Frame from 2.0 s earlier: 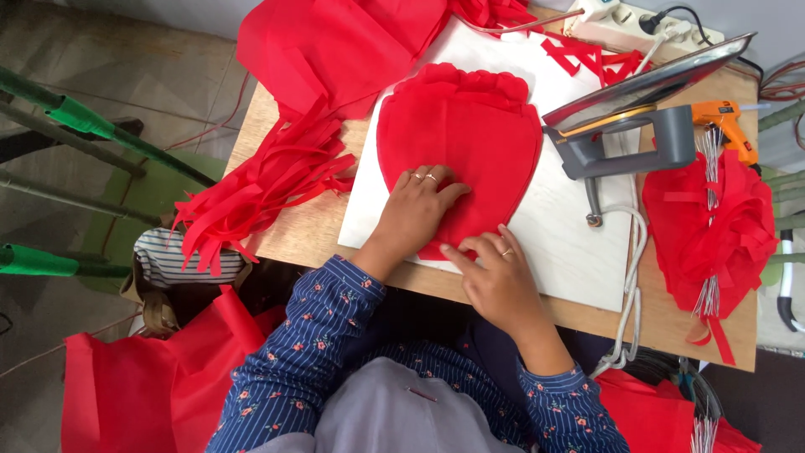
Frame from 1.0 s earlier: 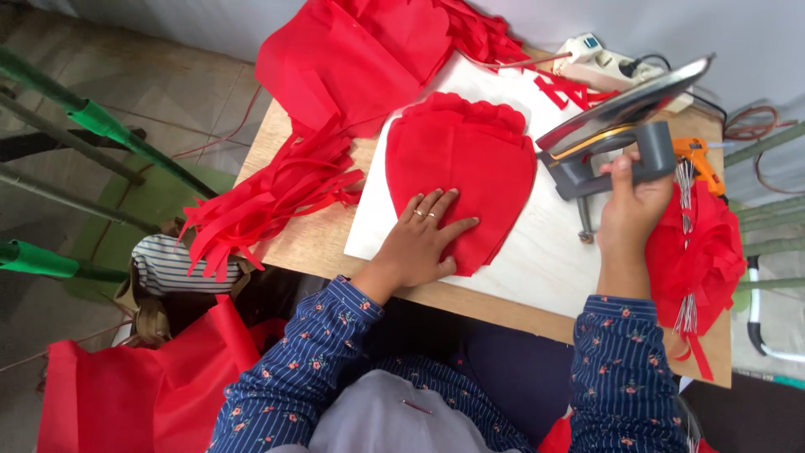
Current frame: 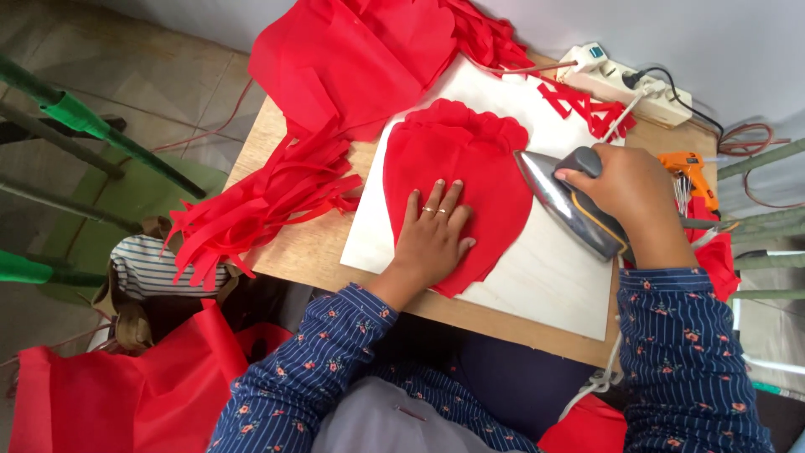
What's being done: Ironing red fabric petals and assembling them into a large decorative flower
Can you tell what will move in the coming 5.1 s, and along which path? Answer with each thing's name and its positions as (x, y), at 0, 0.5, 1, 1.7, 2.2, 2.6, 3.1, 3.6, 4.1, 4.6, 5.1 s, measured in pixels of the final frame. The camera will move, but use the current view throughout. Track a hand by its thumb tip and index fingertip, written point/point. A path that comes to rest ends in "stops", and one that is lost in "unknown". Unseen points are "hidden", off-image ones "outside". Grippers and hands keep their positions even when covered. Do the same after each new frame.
grey clothes iron: (572, 201) (602, 224) (572, 210) (580, 224) (555, 202) (573, 201) (536, 197) (550, 189) (531, 202) (527, 180) (558, 188)
left hand: (474, 237)/(466, 208) (485, 212)/(484, 160) (494, 225)/(485, 146) (494, 225)/(486, 145) (491, 229)/(482, 136) (487, 214)/(465, 158) (491, 222)/(469, 128) (481, 208)/(461, 134) (485, 219)/(452, 125) (487, 228)/(451, 123) (489, 230)/(457, 128)
right hand: (558, 173)/(594, 170) (583, 193)/(614, 191) (553, 182)/(586, 184) (562, 194)/(593, 202) (546, 173)/(570, 173) (560, 169)/(591, 173) (526, 175)/(553, 174) (543, 162)/(566, 163) (522, 181)/(549, 175) (516, 155)/(543, 151) (549, 162)/(580, 165)

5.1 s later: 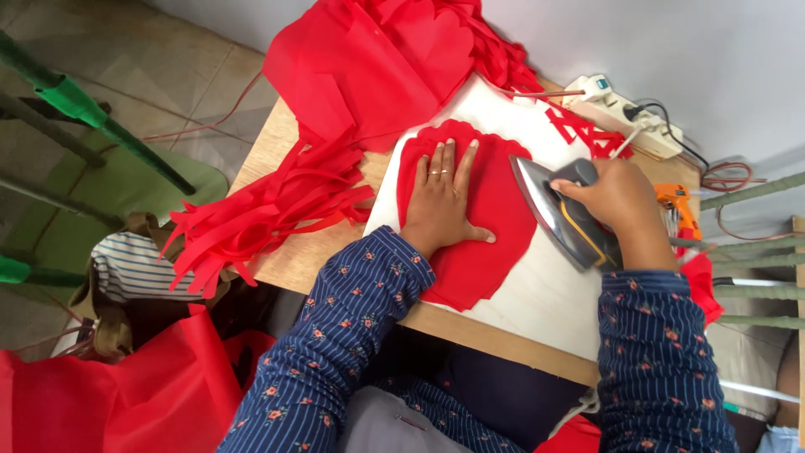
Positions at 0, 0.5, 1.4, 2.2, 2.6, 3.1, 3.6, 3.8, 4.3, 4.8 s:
grey clothes iron: (566, 211) (609, 218) (502, 183) (546, 195) (550, 214) (490, 186) (541, 202) (578, 211) (484, 209) (539, 212)
left hand: (495, 247)/(472, 145) (481, 231)/(462, 166) (464, 267)/(431, 204) (464, 268)/(432, 204) (464, 266)/(429, 211) (463, 273)/(435, 218) (462, 269)/(435, 217) (451, 252)/(428, 205) (437, 287)/(410, 227) (441, 286)/(411, 225)
right hand: (558, 186)/(587, 190) (603, 186)/(622, 191) (497, 152)/(524, 155) (552, 160)/(580, 165) (541, 184)/(566, 185) (482, 163)/(507, 159) (544, 171)/(573, 174) (567, 173)/(600, 179) (479, 178)/(509, 177) (539, 179)/(571, 183)

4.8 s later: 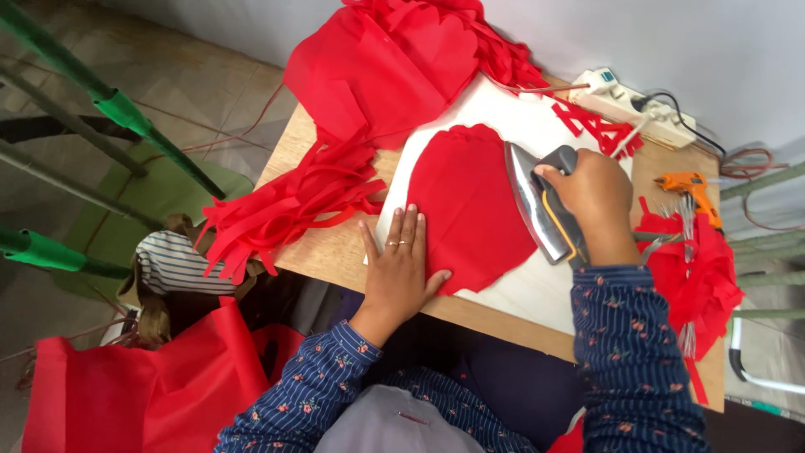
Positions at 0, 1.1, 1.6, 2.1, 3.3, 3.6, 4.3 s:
grey clothes iron: (546, 203) (482, 206) (482, 228) (481, 256) (593, 267) (586, 263) (485, 243)
left hand: (452, 275)/(422, 218) (459, 166)/(474, 156) (448, 163)/(473, 157) (452, 161)/(464, 156) (503, 129)/(501, 124) (485, 132)/(491, 118) (473, 134)/(498, 155)
right hand: (544, 170)/(576, 173) (473, 211)/(492, 195) (472, 236)/(488, 212) (470, 265)/(489, 244) (597, 269)/(628, 259) (584, 265)/(618, 250) (473, 242)/(498, 232)

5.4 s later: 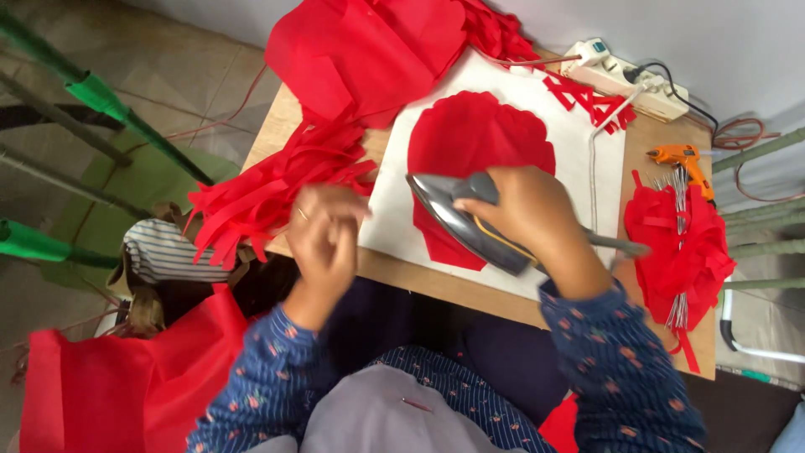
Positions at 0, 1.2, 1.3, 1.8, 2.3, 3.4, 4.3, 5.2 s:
grey clothes iron: (473, 219) (450, 261) (461, 271) (540, 194) (585, 169) (470, 182) (468, 190) (458, 208)
left hand: (346, 208)/(371, 214) (335, 268)/(345, 269) (321, 263)/(332, 266) (450, 276)/(453, 240) (448, 280)/(448, 246) (462, 297)/(458, 251) (461, 298)/(454, 255) (439, 298)/(428, 273)
right hand: (464, 208)/(494, 197) (442, 254)/(471, 236) (452, 267)/(482, 248) (530, 174)/(559, 171) (573, 137)/(607, 138) (457, 161)/(491, 151) (456, 171)/(485, 143) (444, 186)/(480, 163)

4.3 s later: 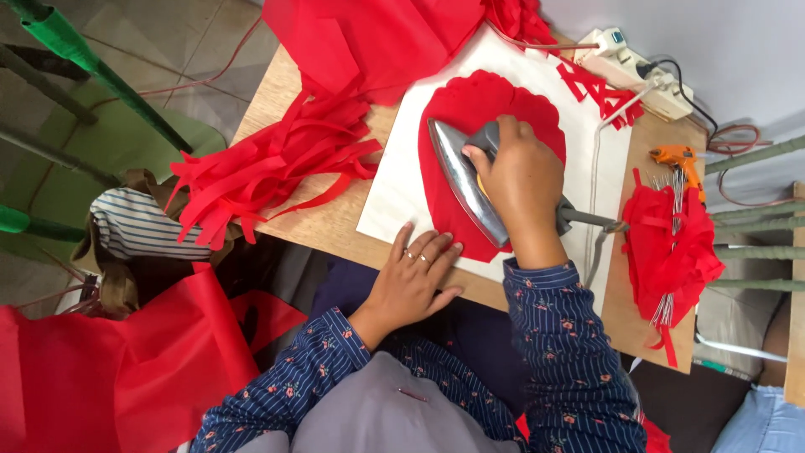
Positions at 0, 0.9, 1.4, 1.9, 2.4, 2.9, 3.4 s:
grey clothes iron: (478, 179) (468, 197) (459, 206) (464, 229) (527, 178) (496, 139) (500, 137)
left hand: (464, 291)/(460, 246) (442, 289)/(432, 264) (435, 288)/(409, 251) (427, 287)/(403, 258) (470, 274)/(468, 226) (465, 273)/(464, 224) (462, 273)/(464, 217)
right hand: (468, 158)/(501, 130) (455, 174)/(494, 151) (446, 189)/(485, 166) (454, 213)/(488, 184) (524, 151)/(560, 127) (492, 111)/(526, 96) (497, 107)/(532, 97)

